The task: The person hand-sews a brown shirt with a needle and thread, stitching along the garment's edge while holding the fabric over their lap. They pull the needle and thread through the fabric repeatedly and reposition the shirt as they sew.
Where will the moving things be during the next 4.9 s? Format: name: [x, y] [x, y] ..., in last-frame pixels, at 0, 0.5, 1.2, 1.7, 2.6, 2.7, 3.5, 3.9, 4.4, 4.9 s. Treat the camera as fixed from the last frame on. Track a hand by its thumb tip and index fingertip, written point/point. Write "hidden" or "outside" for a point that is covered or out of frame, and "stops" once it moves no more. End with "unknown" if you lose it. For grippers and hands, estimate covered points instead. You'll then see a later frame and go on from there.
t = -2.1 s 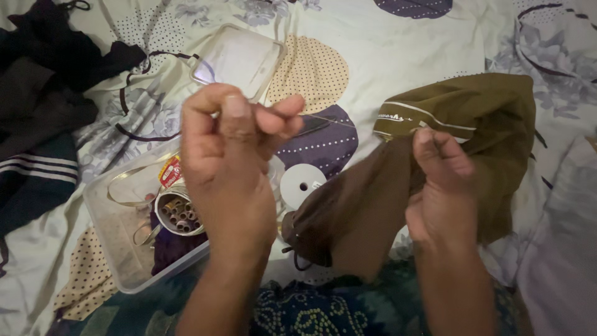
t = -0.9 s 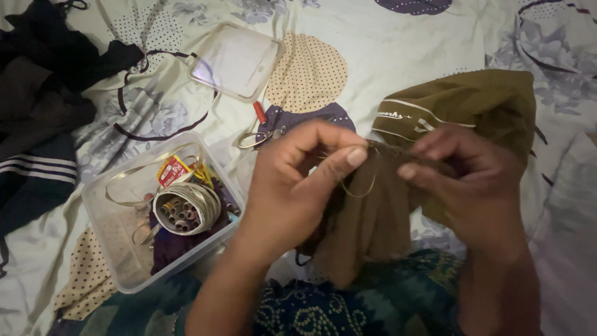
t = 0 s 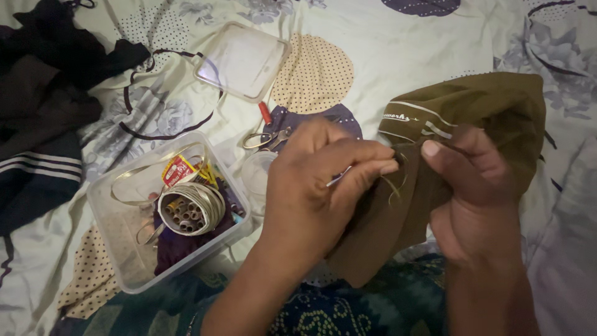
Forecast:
olive-brown shirt: [420, 166] [419, 166] [420, 165] [421, 166] [419, 166] [420, 167] [430, 147] [425, 152] [414, 164] [412, 167]
sewing needle with thread: [394, 161] [393, 155] [396, 156] [404, 157] [401, 163] [401, 163] hidden hidden [363, 186] [397, 166]
left hand: [387, 168]/[380, 148] [367, 167]/[389, 144] [371, 166]/[390, 145] [383, 166]/[399, 148] [380, 181]/[401, 149] [379, 182]/[401, 153] [396, 189]/[412, 154] [390, 187]/[399, 152] [337, 164]/[333, 156] [388, 170]/[385, 162]
right hand: [434, 150]/[445, 149] [430, 149]/[453, 164] [432, 147]/[451, 163] [433, 148]/[446, 157] [433, 153]/[460, 168] [434, 154]/[460, 169] [414, 157]/[442, 163] [401, 157]/[425, 165] [421, 143]/[452, 153] [422, 143]/[446, 150]

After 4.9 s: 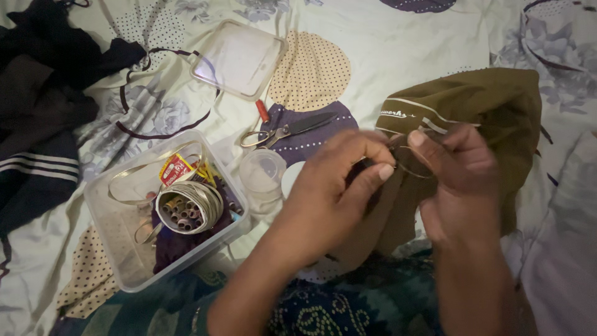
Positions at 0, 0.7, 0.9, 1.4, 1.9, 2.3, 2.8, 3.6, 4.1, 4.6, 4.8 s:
olive-brown shirt: [410, 163] [416, 161] [419, 162] [419, 162] [420, 162] [420, 162] [421, 163] [420, 163] [423, 152] [429, 150] [429, 144]
sewing needle with thread: [396, 162] [372, 153] [378, 150] [399, 155] [400, 151] [402, 155] [405, 157] [407, 158] [400, 163] stops
left hand: [388, 166]/[384, 159] [363, 149]/[366, 149] [369, 146]/[369, 145] [392, 162]/[391, 143] [379, 163]/[388, 143] [389, 161]/[391, 146] [388, 167]/[396, 149] [388, 169]/[393, 155] [391, 163]/[390, 151] [398, 163]/[392, 149] [397, 174]/[400, 152]
right hand: [420, 140]/[444, 146] [423, 150]/[422, 143] [437, 139]/[436, 136] [439, 133]/[435, 132] [441, 134]/[435, 130] [439, 135]/[438, 131] [440, 138]/[440, 132] [438, 138]/[448, 143] [422, 144]/[427, 142] [413, 149]/[424, 147] [406, 144]/[416, 146]

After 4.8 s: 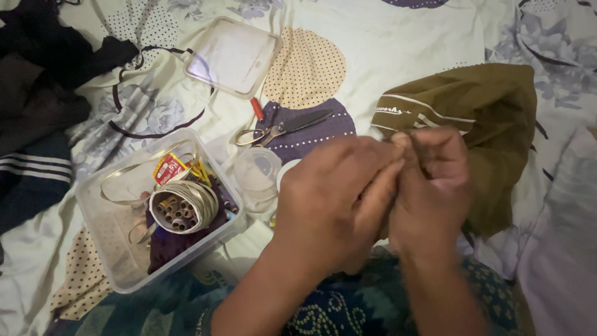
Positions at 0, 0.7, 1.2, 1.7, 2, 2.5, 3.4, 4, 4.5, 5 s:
olive-brown shirt: [424, 140] [416, 156] [409, 157] [408, 158] [414, 158] stops
sewing needle with thread: [398, 162] [403, 164] [397, 161] [383, 146] [382, 146] [389, 148] [404, 151] [401, 152] [408, 156] [406, 158]
left hand: [392, 171]/[395, 148] [361, 172]/[362, 167] [387, 160]/[382, 153] [366, 145]/[367, 142] [370, 146]/[368, 141] [376, 147]/[369, 141] [373, 171]/[395, 142] [382, 160]/[392, 145] [381, 171]/[398, 148] [388, 181]/[397, 146]
right hand: [401, 141]/[411, 142] [432, 127]/[432, 122] [423, 130]/[430, 128] [420, 168]/[436, 168] [429, 160]/[463, 162] [443, 141]/[474, 163] [439, 138]/[462, 157] [436, 133]/[458, 153] [436, 142]/[464, 169] [430, 143]/[466, 171]

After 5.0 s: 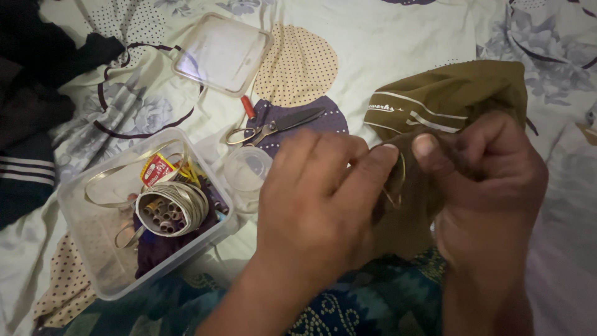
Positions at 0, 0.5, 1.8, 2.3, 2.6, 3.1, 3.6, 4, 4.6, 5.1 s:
sewing needle with thread: [399, 157] [401, 162] [335, 127] [358, 145] [376, 159] [363, 154] [347, 154] [378, 142] [384, 143] [386, 150]
left hand: [381, 181]/[389, 145] [383, 168]/[390, 153] [305, 114]/[311, 108] [345, 134]/[353, 120] [368, 152]/[372, 151] [353, 145]/[354, 145] [343, 130]/[349, 99] [366, 152]/[366, 135] [360, 160]/[374, 138] [366, 161]/[376, 145]
right hand: [423, 141]/[459, 169] [425, 147]/[460, 167] [428, 125]/[462, 155] [410, 130]/[444, 150] [395, 138]/[424, 138] [416, 152]/[427, 151] [421, 135]/[426, 133] stops

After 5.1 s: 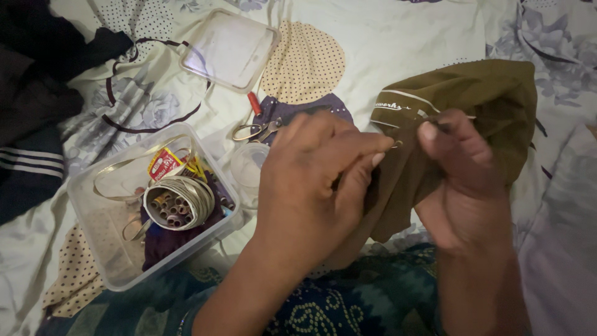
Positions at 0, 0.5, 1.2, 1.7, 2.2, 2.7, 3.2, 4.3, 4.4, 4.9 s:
olive-brown shirt: [415, 157] [415, 155] [414, 156] [415, 146] [424, 143] [417, 155] [414, 156] [421, 157] stops
sewing needle with thread: [394, 145] [397, 147] [402, 148] [395, 150] [365, 130] [335, 111] [390, 148] [375, 142] [387, 141] [396, 143]
left hand: [372, 157]/[383, 140] [376, 160]/[387, 143] [375, 167]/[394, 142] [383, 157]/[383, 148] [385, 158]/[399, 136] [296, 108]/[297, 100] [377, 154]/[374, 150] [365, 130]/[359, 125] [373, 141]/[369, 128] [382, 150]/[386, 133]
right hand: [432, 130]/[435, 125] [431, 130]/[435, 129] [428, 131]/[445, 142] [411, 144]/[424, 139] [395, 135]/[412, 135] [429, 119]/[444, 120] [424, 125]/[437, 125] [436, 131]/[438, 123] [436, 129]/[436, 121] [434, 128]/[441, 127]

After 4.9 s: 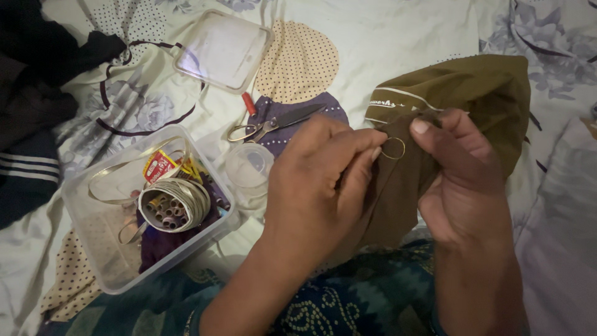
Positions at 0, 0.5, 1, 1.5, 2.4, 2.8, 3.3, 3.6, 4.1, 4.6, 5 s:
olive-brown shirt: [412, 154] [412, 155] [411, 155] [411, 150] [414, 142] [406, 155] [404, 154] [402, 156] [397, 161] [398, 159] [414, 155]
sewing needle with thread: [387, 142] [385, 142] [387, 144] [390, 147] [386, 146] [383, 143] [376, 124] [377, 121] [365, 139] [316, 113] [340, 146]
left hand: [373, 150]/[377, 133] [373, 151]/[377, 135] [376, 149]/[376, 135] [381, 151]/[376, 138] [377, 156]/[381, 138] [376, 148]/[373, 141] [342, 129]/[347, 116] [356, 133]/[352, 125] [358, 144]/[351, 139] [286, 105]/[293, 110] [326, 141]/[323, 138]
right hand: [425, 127]/[433, 126] [424, 127]/[431, 128] [420, 129]/[427, 126] [405, 136]/[428, 132] [387, 136]/[401, 139] [400, 127]/[419, 134] [410, 121]/[432, 127] [407, 125]/[432, 130] [387, 141]/[413, 141] [403, 130]/[426, 135] [431, 119]/[439, 121]

